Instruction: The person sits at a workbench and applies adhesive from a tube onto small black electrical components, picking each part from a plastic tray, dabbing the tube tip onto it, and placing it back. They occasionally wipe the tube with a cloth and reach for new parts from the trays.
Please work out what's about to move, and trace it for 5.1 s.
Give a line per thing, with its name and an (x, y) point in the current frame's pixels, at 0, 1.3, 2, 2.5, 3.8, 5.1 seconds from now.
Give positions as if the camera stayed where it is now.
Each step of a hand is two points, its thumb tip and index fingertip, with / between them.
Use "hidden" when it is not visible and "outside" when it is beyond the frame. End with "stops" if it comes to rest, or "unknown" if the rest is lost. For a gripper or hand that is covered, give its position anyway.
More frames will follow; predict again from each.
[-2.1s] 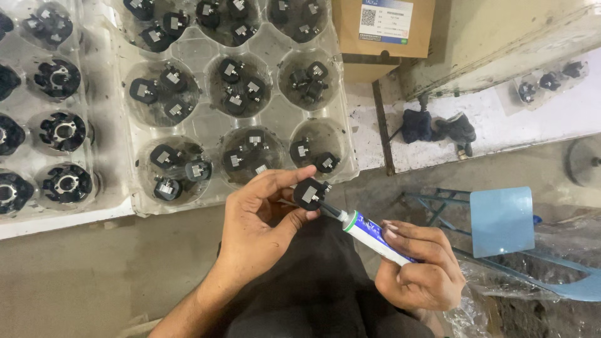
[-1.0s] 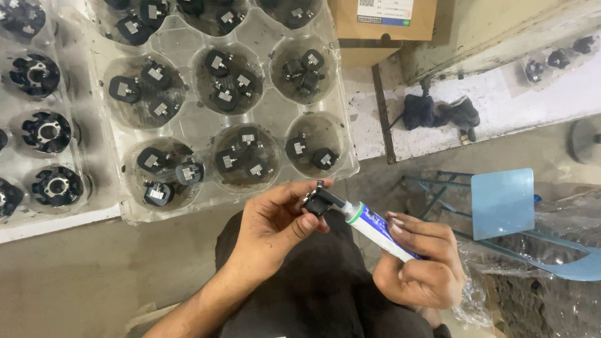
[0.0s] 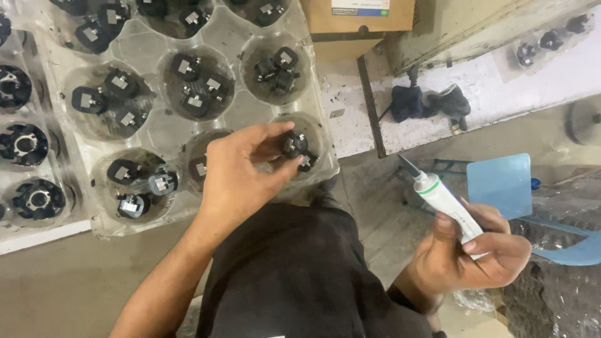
white and blue adhesive tube: (446, 205) (557, 159) (485, 128) (464, 123) (465, 134) (456, 141)
grey knit glove: (449, 101) (492, 105) (505, 90) (486, 90) (498, 105) (564, 93)
small black electrical component: (295, 144) hidden hidden (321, 127) stops
left hand: (297, 159)/(291, 125) (477, 100)/(489, 82) (453, 113)/(455, 98) (439, 107)/(435, 88) (446, 111)/(434, 109) (484, 106)/(467, 100)
right hand: (448, 212)/(478, 238) (555, 164)/(575, 183) (486, 134)/(501, 142) (467, 128)/(467, 116) (471, 135)/(461, 127) (475, 148)/(481, 134)

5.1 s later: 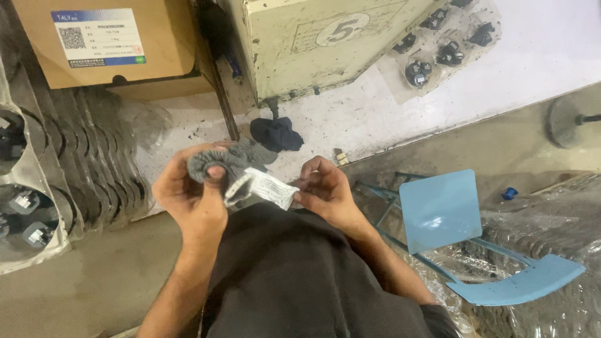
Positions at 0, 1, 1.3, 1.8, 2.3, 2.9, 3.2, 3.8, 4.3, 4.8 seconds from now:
white and blue adhesive tube: (270, 189) (268, 200) (271, 201) (277, 203) (280, 201) (281, 199) (275, 201) (270, 207) (267, 208) (259, 218)
grey knit glove: (230, 164) (236, 173) (240, 174) (249, 175) (250, 173) (249, 172) (243, 175) (235, 183) (234, 189) (227, 194)
left hand: (225, 164)/(222, 154) (231, 166)/(230, 158) (234, 165)/(233, 160) (245, 168)/(241, 160) (245, 167)/(241, 159) (242, 165)/(242, 159) (238, 169)/(236, 161) (233, 178)/(231, 167) (229, 186)/(229, 175) (216, 189)/(217, 178)
right hand: (296, 196)/(302, 179) (281, 203)/(271, 210) (278, 210)/(275, 213) (277, 218)/(271, 211) (288, 211)/(279, 210) (290, 198)/(281, 208) (277, 219)/(272, 214) (269, 225)/(266, 218) (265, 221)/(260, 220) (265, 224)/(268, 220)

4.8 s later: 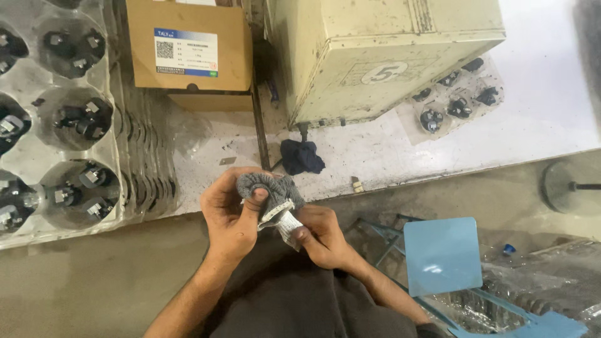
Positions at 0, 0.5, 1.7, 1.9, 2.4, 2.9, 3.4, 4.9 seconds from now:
white and blue adhesive tube: (287, 225) (282, 218) (280, 216) (280, 217) (280, 225) (282, 229) (267, 230) (97, 238)
grey knit glove: (272, 193) (266, 192) (263, 194) (264, 195) (264, 193) (262, 192) (250, 194) outside
left hand: (265, 187)/(265, 179) (260, 186)/(257, 178) (256, 186)/(255, 176) (258, 188)/(256, 177) (259, 185)/(257, 173) (251, 180)/(252, 170) (242, 185)/(242, 174) outside
right hand: (294, 230)/(294, 229) (283, 229)/(285, 233) (282, 235)/(278, 228) (283, 235)/(279, 227) (280, 240)/(283, 243) (289, 243)/(286, 245) (264, 249)/(261, 247) (109, 269)/(92, 278)

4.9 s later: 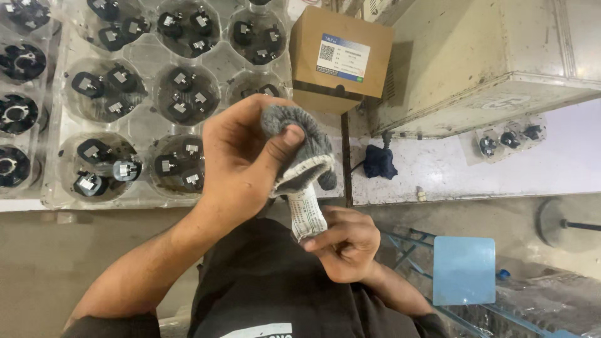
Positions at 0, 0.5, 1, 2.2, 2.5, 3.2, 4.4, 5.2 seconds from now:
white and blue adhesive tube: (305, 210) (310, 225) (311, 215) (303, 196) (313, 216) (327, 202) (415, 164) (419, 158)
grey knit glove: (302, 148) (306, 154) (301, 146) (286, 143) (302, 163) (312, 165) (364, 165) (354, 181)
left hand: (299, 132)/(299, 119) (306, 131)/(311, 125) (298, 118)/(303, 113) (298, 122)/(292, 114) (308, 133)/(310, 132) (313, 137)/(316, 128) (384, 149)/(377, 144) (375, 145)/(382, 146)
right hand: (309, 239)/(312, 243) (309, 267)/(309, 260) (305, 256)/(311, 245) (315, 211)/(325, 204) (307, 243)/(299, 237) (314, 250)/(320, 220) (416, 172)/(429, 160) (433, 152)/(420, 145)

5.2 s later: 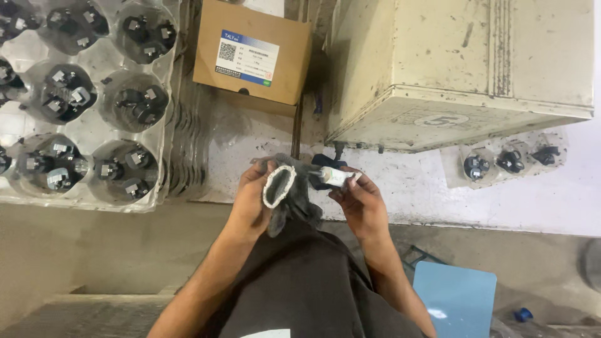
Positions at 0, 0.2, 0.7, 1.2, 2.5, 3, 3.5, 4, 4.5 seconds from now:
white and blue adhesive tube: (336, 177) (347, 174) (348, 163) (303, 148) (177, 163) (115, 191) (117, 195) (117, 201) (113, 202)
grey knit glove: (289, 192) (294, 160) (277, 143) stops
small black electrical component: (129, 98) (129, 98) (129, 98) (129, 98) (53, 132) (16, 155) (12, 160) stops
left hand: (274, 159)/(285, 161) (293, 142)/(289, 132) (257, 183)/(294, 138) (126, 140)/(131, 118) (23, 140)/(38, 116) (28, 171)/outside (25, 173)/outside (24, 177)/outside (28, 179)/outside
right hand: (351, 173)/(341, 162) (364, 171)/(351, 159) (366, 164)/(351, 155) (322, 148)/(309, 143) (181, 181)/(196, 158) (115, 209)/(131, 187) (117, 207)/(132, 192) (129, 211)/(120, 201) (121, 209)/(121, 204)

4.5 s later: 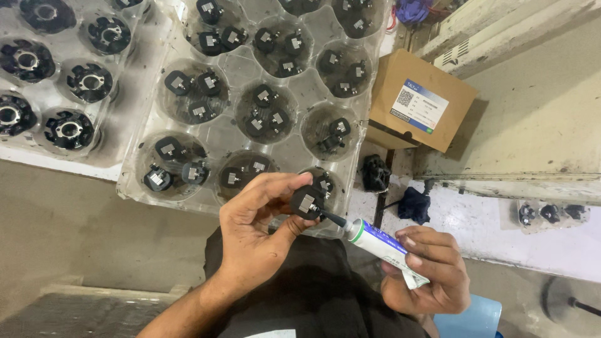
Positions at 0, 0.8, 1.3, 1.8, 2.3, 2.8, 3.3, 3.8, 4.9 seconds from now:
white and blue adhesive tube: (381, 245) (391, 238) (389, 230) (387, 225) (452, 232) (453, 256) (449, 256) (416, 224) (399, 249)
small black electrical component: (307, 202) (327, 211) (323, 203) (319, 200) (313, 122) stops
small black electrical component: (331, 144) (331, 144) (331, 144) (331, 144) (331, 144) (331, 144) (329, 150) (290, 172) (333, 196)
left hand: (308, 215)/(308, 179) (324, 228)/(331, 189) (320, 219)/(327, 185) (312, 214)/(328, 183) (313, 136)/(312, 112) (314, 133)/(326, 127) (320, 155)/(337, 145) (303, 195)/(302, 150) (335, 212)/(346, 175)
right hand: (384, 252)/(412, 253) (400, 242)/(424, 242) (396, 237)/(422, 238) (392, 228)/(415, 233) (464, 245)/(483, 248) (465, 270)/(479, 269) (463, 271)/(476, 266) (428, 245)/(438, 231) (406, 257)/(430, 263)

